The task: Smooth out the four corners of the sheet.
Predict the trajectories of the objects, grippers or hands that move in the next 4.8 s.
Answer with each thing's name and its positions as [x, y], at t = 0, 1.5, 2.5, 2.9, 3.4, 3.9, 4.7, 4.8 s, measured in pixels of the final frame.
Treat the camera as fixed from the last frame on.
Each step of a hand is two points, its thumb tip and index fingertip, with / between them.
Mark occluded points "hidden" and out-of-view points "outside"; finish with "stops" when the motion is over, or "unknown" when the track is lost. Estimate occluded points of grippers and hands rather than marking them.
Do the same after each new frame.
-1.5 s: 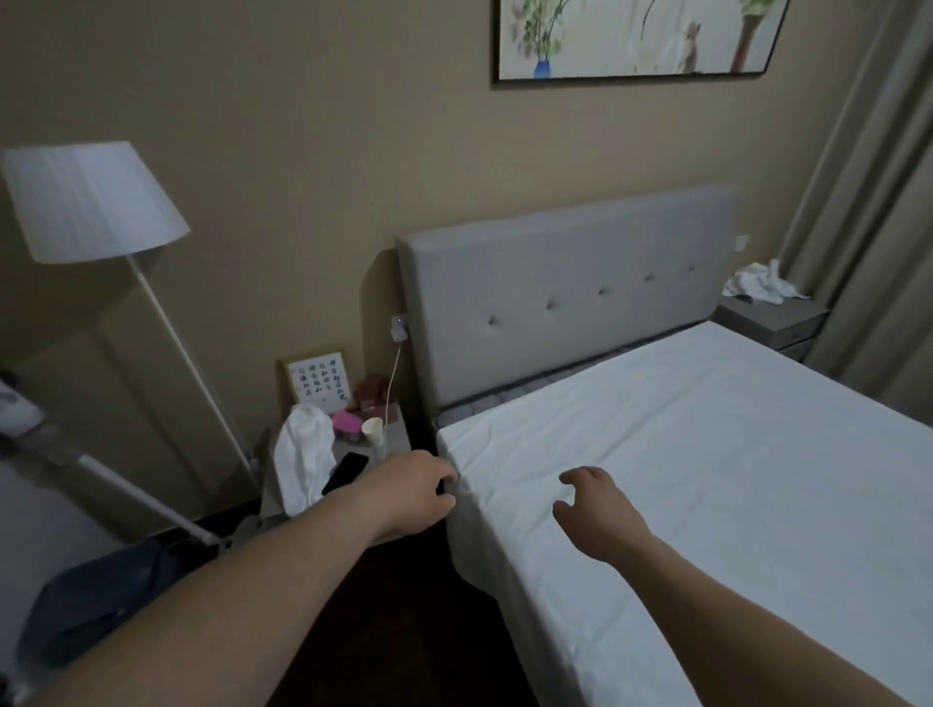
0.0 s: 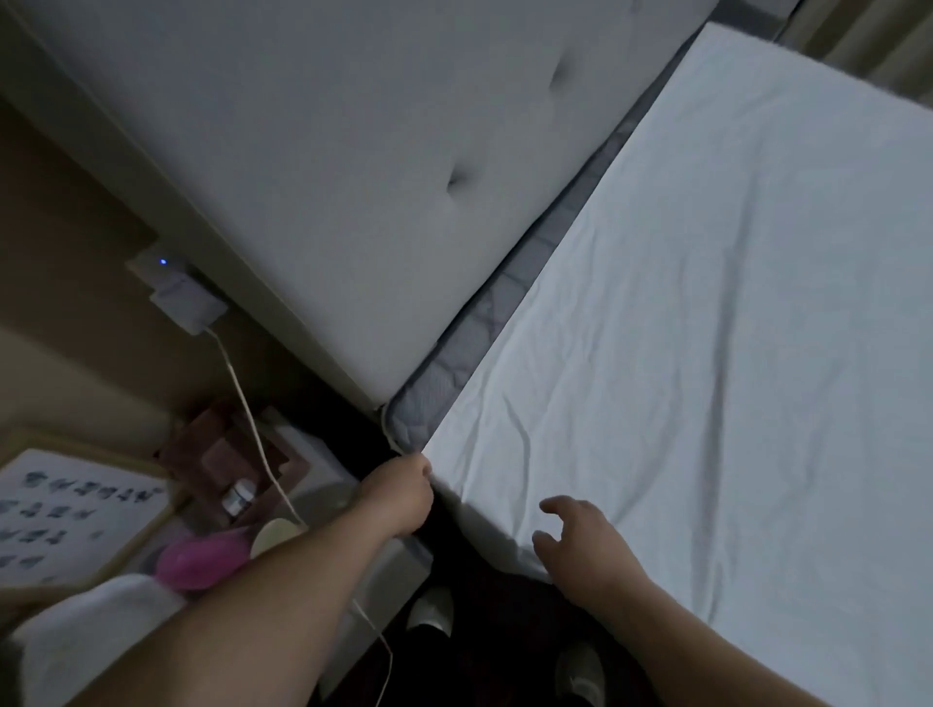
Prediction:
white bed sheet: [729, 350] [605, 366] [591, 362] [604, 371] [653, 364] [701, 295] [685, 263] [679, 263]
left hand: [419, 476]/[428, 474] [397, 436]/[390, 451] [383, 420]/[383, 435] [362, 418]/[365, 432] [473, 452]/[476, 412] [528, 358]/[510, 346] [534, 263]/[525, 265] [536, 267]/[527, 262]
right hand: [539, 529]/[543, 496] [408, 466]/[425, 420] [467, 448]/[464, 421] [468, 461]/[467, 426] [492, 458]/[486, 452] [644, 351]/[652, 331] [629, 345]/[634, 299] [628, 344]/[634, 298]

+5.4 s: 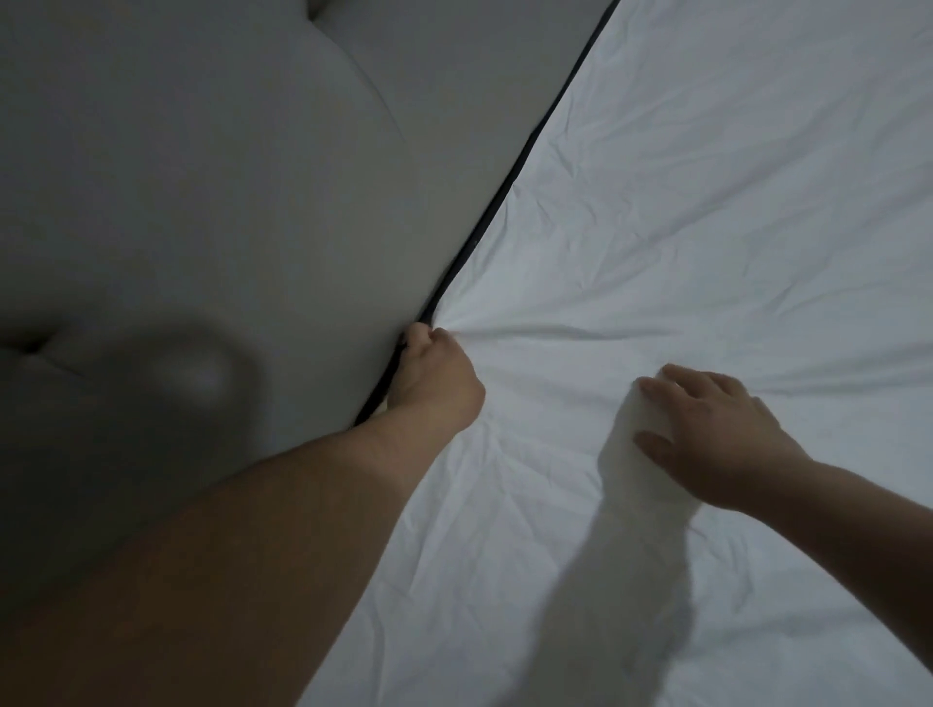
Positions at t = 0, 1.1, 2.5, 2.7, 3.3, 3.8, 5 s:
white bed sheet: [671, 343] [716, 315] [795, 329] [831, 360] [931, 582] outside outside
left hand: [444, 375]/[442, 367] [430, 337]/[429, 333] [653, 434]/[605, 368] [580, 417]/[503, 362] outside/[593, 676] outside unknown
right hand: [631, 433]/[639, 376] [647, 397]/[671, 335] [715, 410]/[737, 357] [770, 527]/[812, 464] outside outside unknown

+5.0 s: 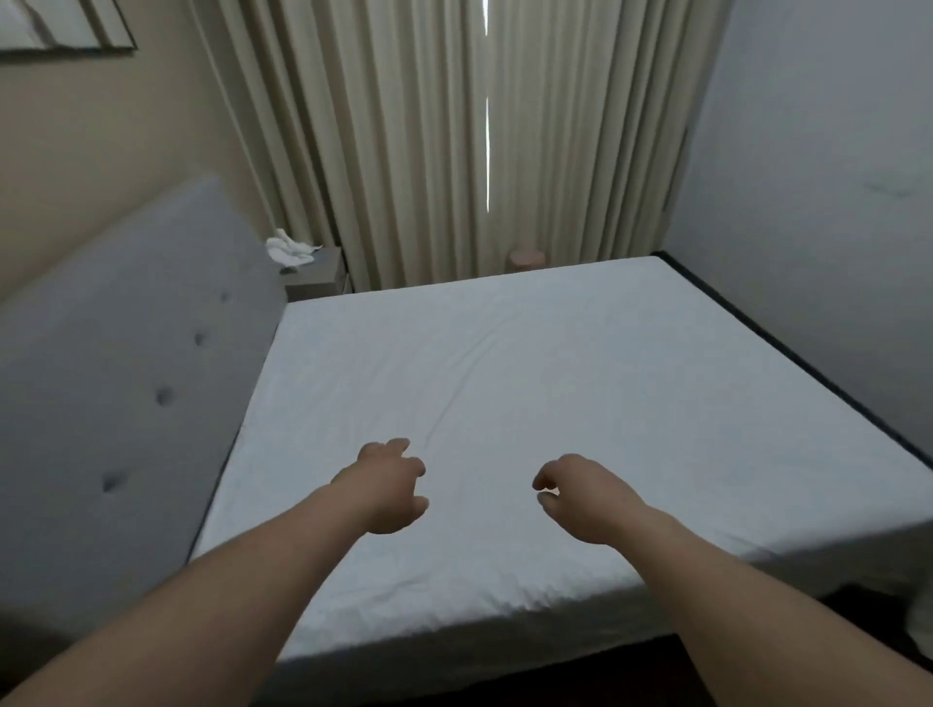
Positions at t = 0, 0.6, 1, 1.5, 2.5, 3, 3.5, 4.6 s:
white bed sheet: [525, 423] [525, 423] [525, 423] [525, 423] [669, 444] [677, 460] stops
left hand: [425, 495]/[421, 462] [844, 486]/[809, 468] [849, 422]/[824, 415] [861, 409]/[834, 408] [779, 525]/[757, 505] [784, 546]/[788, 552] [785, 550]/[786, 548] [791, 543]/[784, 539]
right hand: [542, 488]/[535, 483] outside outside outside [806, 513]/[789, 493] [834, 529]/[821, 521] [827, 522]/[825, 525] [826, 536]/[811, 522]

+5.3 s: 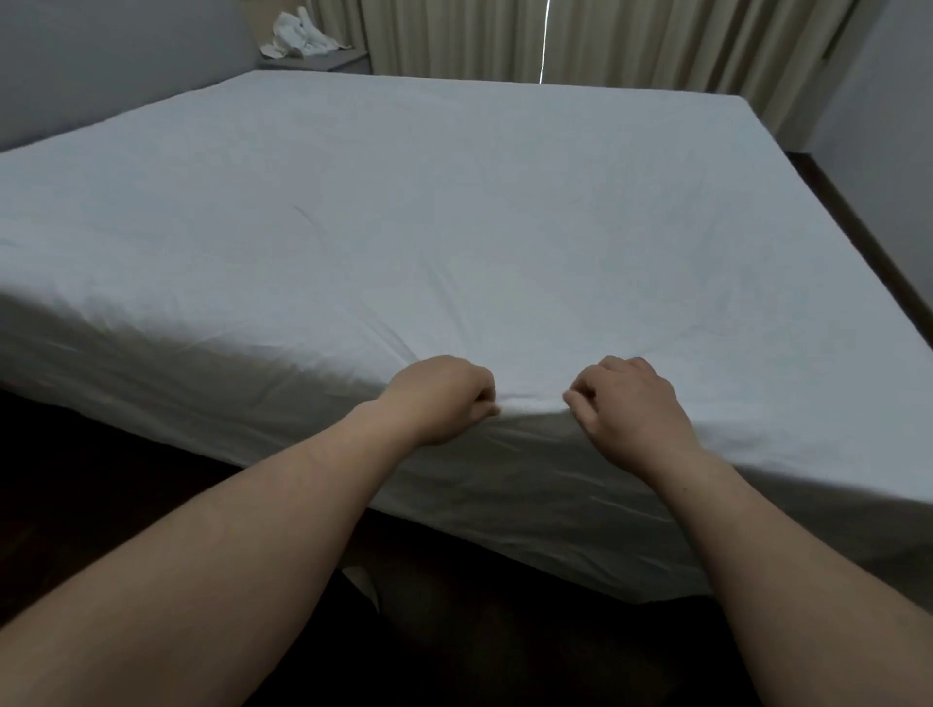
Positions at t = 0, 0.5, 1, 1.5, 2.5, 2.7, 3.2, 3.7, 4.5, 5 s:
white bed sheet: [481, 284] [417, 242] [417, 242] [349, 254] [334, 254] [338, 250] [338, 250] [620, 283] [658, 290] [663, 295]
left hand: [496, 400]/[482, 400] [254, 379]/[242, 389] [191, 359]/[200, 351] [223, 336]/[238, 337] [220, 372]/[245, 335] [239, 353]/[249, 357] [565, 373]/[568, 363] [813, 479]/[788, 416] [767, 426]/[775, 436] [812, 473]/[785, 441]
right hand: [574, 389]/[575, 397] [336, 373]/[337, 356] [339, 378]/[346, 349] [361, 366]/[356, 372] [331, 372]/[358, 347] [392, 333]/[417, 341] [734, 423]/[731, 458] outside outside outside

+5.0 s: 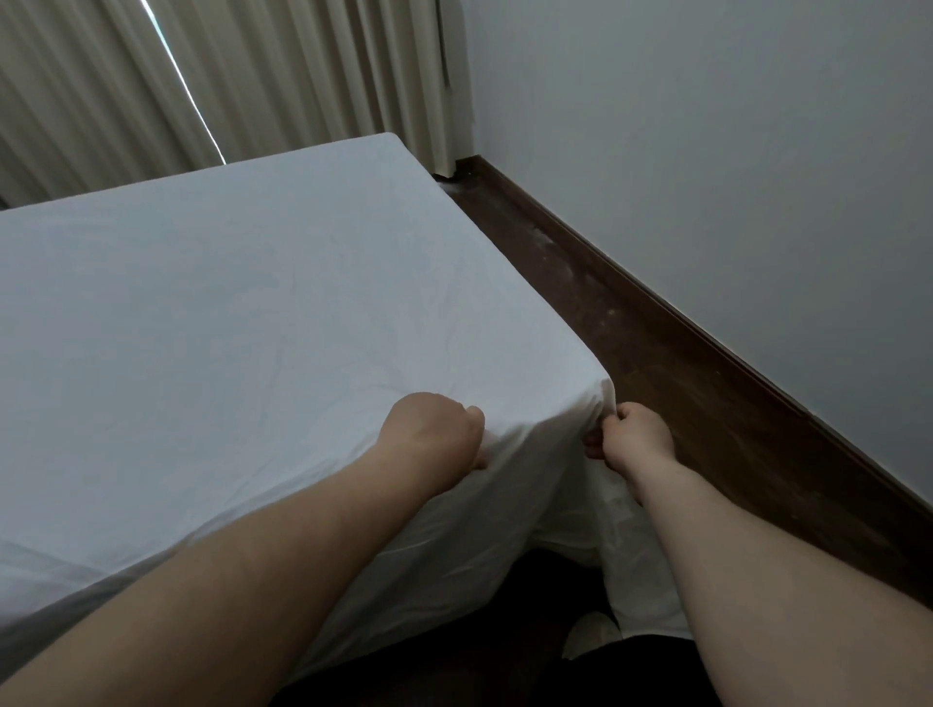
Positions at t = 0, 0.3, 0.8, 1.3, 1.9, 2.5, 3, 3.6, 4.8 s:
white bed sheet: [292, 357] [294, 354] [284, 354] [272, 354] [262, 361] [244, 374] [145, 408] outside outside
left hand: [479, 440]/[449, 427] [445, 428]/[461, 437] [451, 438]/[456, 449] [464, 405]/[440, 406] [428, 431]/[401, 390] [369, 445]/[331, 410] [302, 469]/[296, 446] outside outside
right hand: [608, 410]/[596, 422] [642, 375]/[630, 381] [602, 379]/[590, 404] [618, 398]/[615, 416] [510, 389]/[527, 356] [479, 404]/[495, 353] [394, 444]/[417, 405] outside [86, 555]/[119, 478]

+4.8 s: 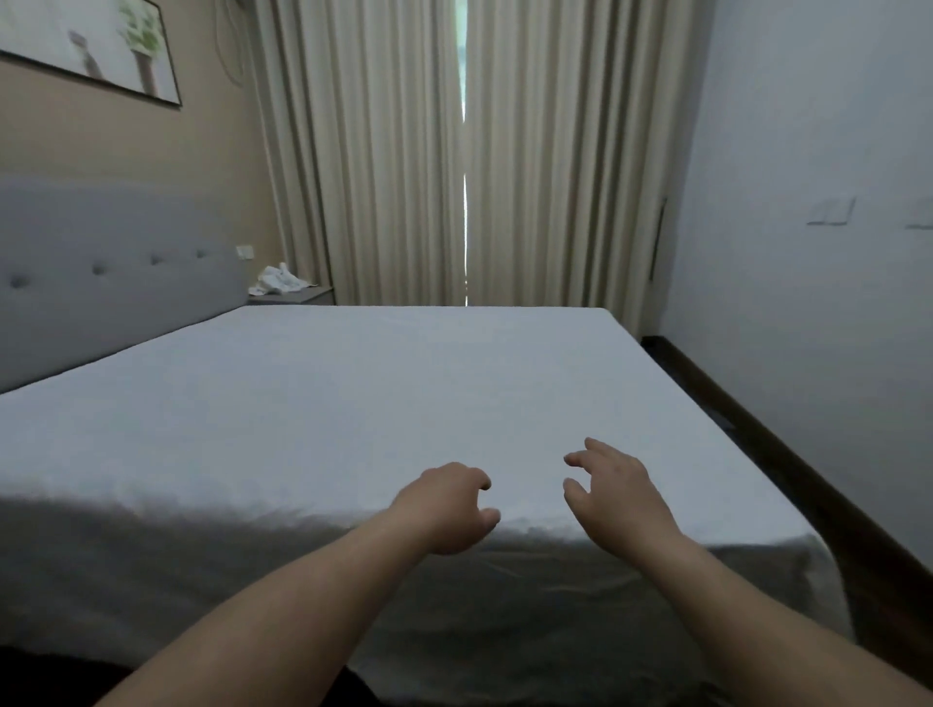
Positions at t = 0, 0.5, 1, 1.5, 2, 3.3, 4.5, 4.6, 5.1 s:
white bed sheet: [408, 437] [408, 437] [408, 437] [627, 463] [621, 472] [580, 487] [593, 530] [596, 525] [591, 450]
left hand: [496, 507]/[485, 477] [715, 553]/[701, 517] [783, 590]/[772, 584] [835, 612]/[795, 589] [792, 605]/[790, 605] [658, 684]/[663, 677] [614, 689]/[604, 682] [615, 688]/[605, 681] [709, 648]/[714, 647]
right hand: [570, 478]/[566, 456] [820, 548]/[810, 528] [830, 614]/[874, 605] [815, 649]/[812, 656] [775, 655]/[751, 637] [696, 614]/[689, 620] [683, 660]/[650, 669] [688, 670]/[662, 682] [813, 629]/[798, 638]

